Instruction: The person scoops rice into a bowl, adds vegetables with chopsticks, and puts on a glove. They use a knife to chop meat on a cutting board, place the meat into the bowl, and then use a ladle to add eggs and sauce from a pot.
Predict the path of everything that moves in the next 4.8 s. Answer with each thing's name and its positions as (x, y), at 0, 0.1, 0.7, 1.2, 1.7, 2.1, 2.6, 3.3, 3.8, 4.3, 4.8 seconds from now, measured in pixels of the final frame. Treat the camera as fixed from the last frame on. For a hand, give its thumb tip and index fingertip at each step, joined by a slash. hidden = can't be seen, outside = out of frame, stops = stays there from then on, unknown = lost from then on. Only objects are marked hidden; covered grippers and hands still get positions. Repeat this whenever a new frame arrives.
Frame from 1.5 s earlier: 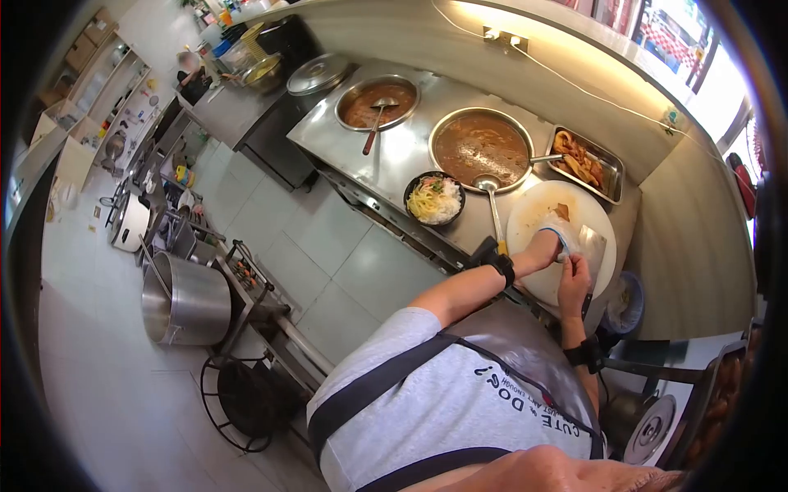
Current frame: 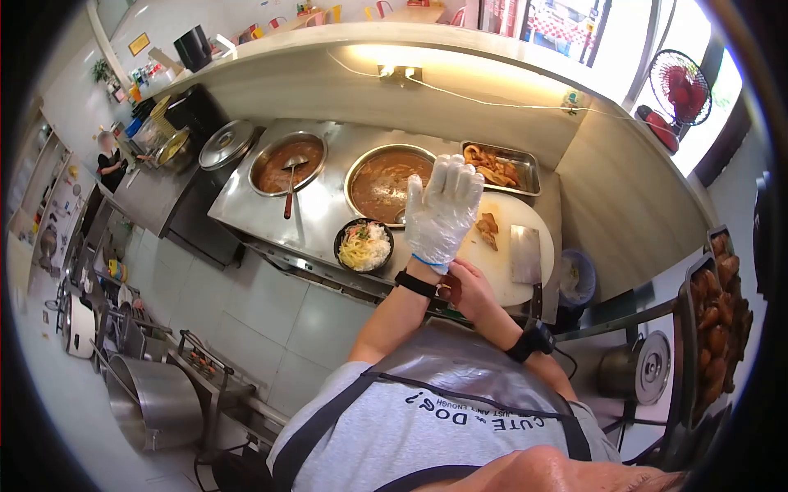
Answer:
wire skimmer with metal handle: (452, 180) (452, 180) (452, 180) (452, 180) (452, 180) (452, 180) (413, 185) (399, 187) (405, 181) (416, 187) (419, 181)
portion of braised meat bits: hidden hidden hidden hidden hidden hidden hidden (390, 194) (394, 187) (401, 186) (408, 182)
left hand: (413, 179)/(447, 157) (416, 180)/(452, 158) (430, 186)/(459, 171) (469, 203)/(465, 197) (359, 183)/(373, 181) (265, 200)/(283, 198) (279, 181)/(293, 181) (306, 151)/(320, 154) (357, 157)/(358, 157) (373, 161)/(374, 161) (358, 153)/(364, 153)
right hand: (450, 262)/(441, 261) (450, 261)/(443, 259) (468, 265)/(461, 274) (476, 270)/(479, 247) (442, 237)/(443, 219) (463, 169)/(463, 164) (428, 187)/(441, 186) (425, 207)/(432, 208) (420, 210)/(428, 204) (429, 211)/(438, 211) (436, 216)/(442, 214)

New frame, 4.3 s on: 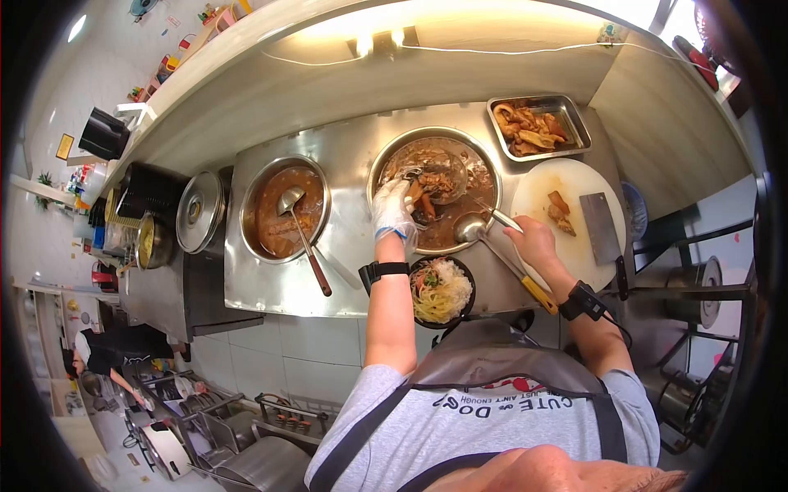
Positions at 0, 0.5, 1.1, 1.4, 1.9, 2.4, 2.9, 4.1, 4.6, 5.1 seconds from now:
wire skimmer with metal handle: (474, 199) (483, 198) (484, 209) (515, 204) (596, 247) (603, 246) (600, 222) (446, 196) (436, 214) (440, 224)
portion of braised meat bits: (436, 184) (447, 181) (444, 186) (458, 174) (557, 219) stops
left hand: (404, 182)/(401, 178) (386, 187)/(390, 179) (377, 212)/(384, 197) (382, 230)/(389, 210) (432, 239)/(438, 220) (449, 242)/(451, 222) (423, 255)/(431, 233) (348, 265)/(363, 248) (345, 272)/(361, 254) (341, 288)/(357, 268)
right hand: (506, 231)/(514, 224) (524, 244)/(527, 236) (524, 247)/(527, 239) (564, 251)/(561, 247) (632, 303)/(634, 288) (630, 302)/(633, 285) (628, 284)/(631, 267) (461, 205)/(465, 202) (465, 212)/(461, 226) (475, 241)/(462, 250)

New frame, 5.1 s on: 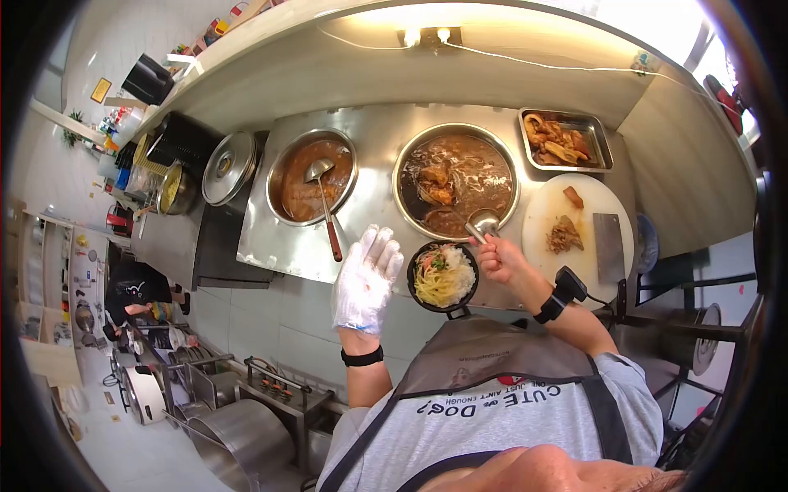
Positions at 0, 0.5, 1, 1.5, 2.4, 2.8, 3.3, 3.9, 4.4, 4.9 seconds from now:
wire skimmer with metal handle: (456, 212) (468, 217) (486, 212) (495, 194) (494, 201) (482, 206) (466, 214) (473, 210) (485, 210) (490, 203)
left hand: (353, 247)/(371, 232) (373, 241)/(394, 226) (373, 209)/(392, 191) (360, 209)/(384, 192) (340, 230)/(355, 214) (323, 250)/(336, 231) (324, 254)/(338, 237) (333, 251)/(349, 234) (386, 197)/(389, 185) (418, 174)/(412, 169)
right hand: (486, 234)/(472, 239) (495, 241)/(482, 246) (515, 248)/(515, 254) (531, 226)/(532, 233) (517, 206)/(527, 205) (497, 196)/(509, 203) (479, 199)/(471, 212) (507, 218)/(495, 228) (520, 224)/(515, 234) (525, 220)/(523, 230)

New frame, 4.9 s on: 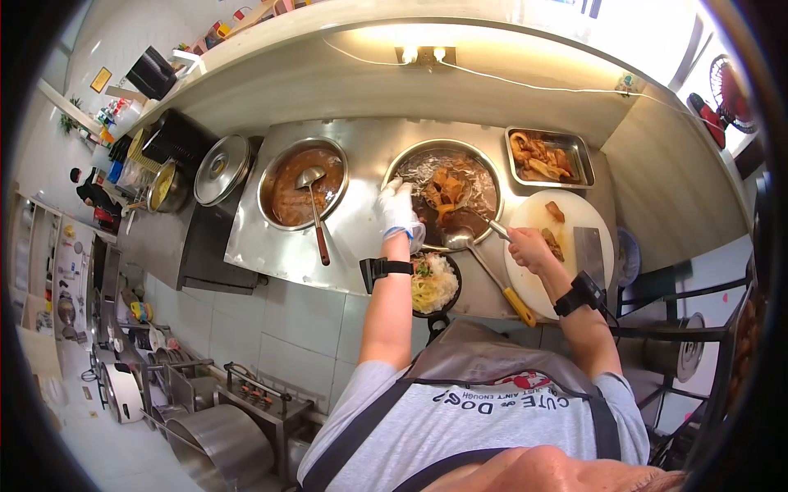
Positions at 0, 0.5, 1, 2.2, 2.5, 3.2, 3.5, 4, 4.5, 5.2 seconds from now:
steel cleaver with black handle: (590, 258) (590, 258) (590, 258) (590, 258) (590, 258) (602, 266) (620, 262) (618, 258) (591, 253) (577, 258)
wire skimmer with metal handle: (474, 213) (472, 214) (474, 219) (477, 218) (479, 227) (497, 244) stops
portion of braised meat bits: (552, 245) (552, 245) (552, 245) (552, 245) (552, 245) (552, 245) (556, 252) (563, 251) stops
chunk of braised meat: hidden (432, 185) (436, 186) (434, 175) (431, 172) (560, 236) (569, 241) hidden hidden hidden
left hand: (408, 183)/(402, 178) (433, 193)/(423, 193) (432, 197)/(429, 195) (434, 177)/(431, 171) (435, 175)/(431, 167) (565, 247)/(564, 241) (571, 251)/(565, 238) (572, 267)/(573, 250) (561, 270)/(561, 252) (551, 274)/(547, 263)
right hand: (508, 230)/(505, 240) (509, 238)/(505, 247) (509, 247)/(502, 254) (497, 234)/(496, 247) (501, 253)/(504, 255) (598, 307)/(603, 309) (614, 302)/(614, 301) (608, 296)/(613, 287) (585, 289)/(593, 286) (575, 293)/(583, 290)

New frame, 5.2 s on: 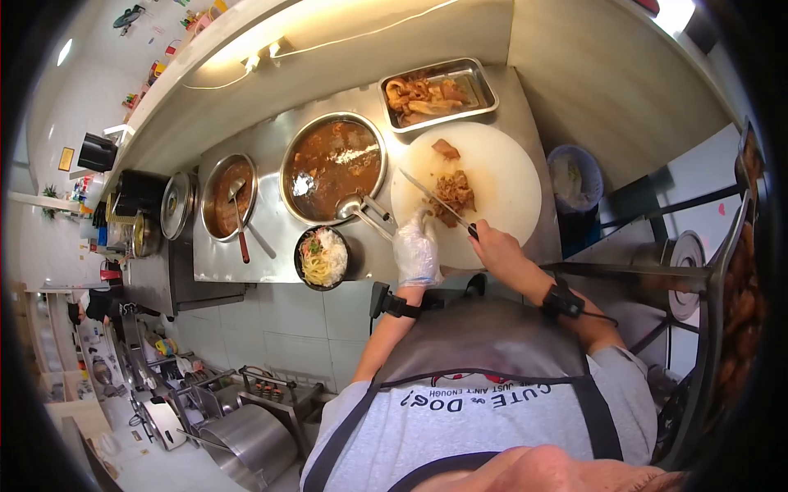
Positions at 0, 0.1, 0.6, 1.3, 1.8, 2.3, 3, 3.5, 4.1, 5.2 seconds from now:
steel cleaver with black handle: (437, 202) (438, 202) (435, 208) (456, 185) (459, 186) (449, 193) (439, 200) (459, 196) (439, 206) (465, 181)
left hand: (429, 224)/(424, 213) (430, 226)/(427, 213) (432, 232)/(426, 218) (447, 224)/(427, 205) (445, 224)/(430, 198) (437, 221)/(424, 203) (427, 228)/(414, 211) (428, 228)/(414, 210) (428, 228)/(412, 209) (466, 226)/(433, 189)
right hand: (471, 239)/(483, 233) (471, 241)/(483, 234) (470, 248)/(482, 242) (484, 231)/(497, 226) (485, 224)/(498, 219) (483, 230)/(494, 225) (475, 237)/(486, 232) (489, 235)/(501, 231) (471, 245)/(482, 240) (495, 216)/(507, 211)

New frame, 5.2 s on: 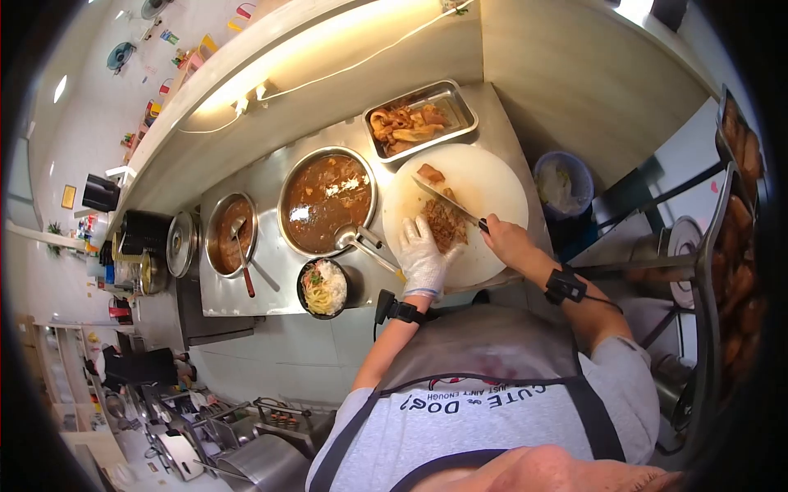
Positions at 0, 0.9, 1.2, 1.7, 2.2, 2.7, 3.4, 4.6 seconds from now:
steel cleaver with black handle: (449, 203) (450, 210) (462, 212) (471, 219) (483, 253) (454, 248) (342, 303) (449, 238)
portion of braised meat bits: (443, 223) (441, 225) (442, 227) (442, 225) (453, 219) (443, 218) (319, 289) hidden
left hand: (455, 245)/(419, 214) (443, 252)/(415, 217) (443, 252)/(417, 215) (445, 242)/(417, 205) (460, 237)/(440, 203) (450, 226)/(429, 195) (317, 284)/(297, 267) (336, 250)/(318, 227)
right hand: (482, 233)/(493, 227) (485, 239)/(495, 232) (490, 245)/(501, 239) (496, 261)/(507, 255) (482, 292)/(482, 301) (452, 284)/(457, 291) (354, 325)/(362, 328) (469, 282)/(476, 288)

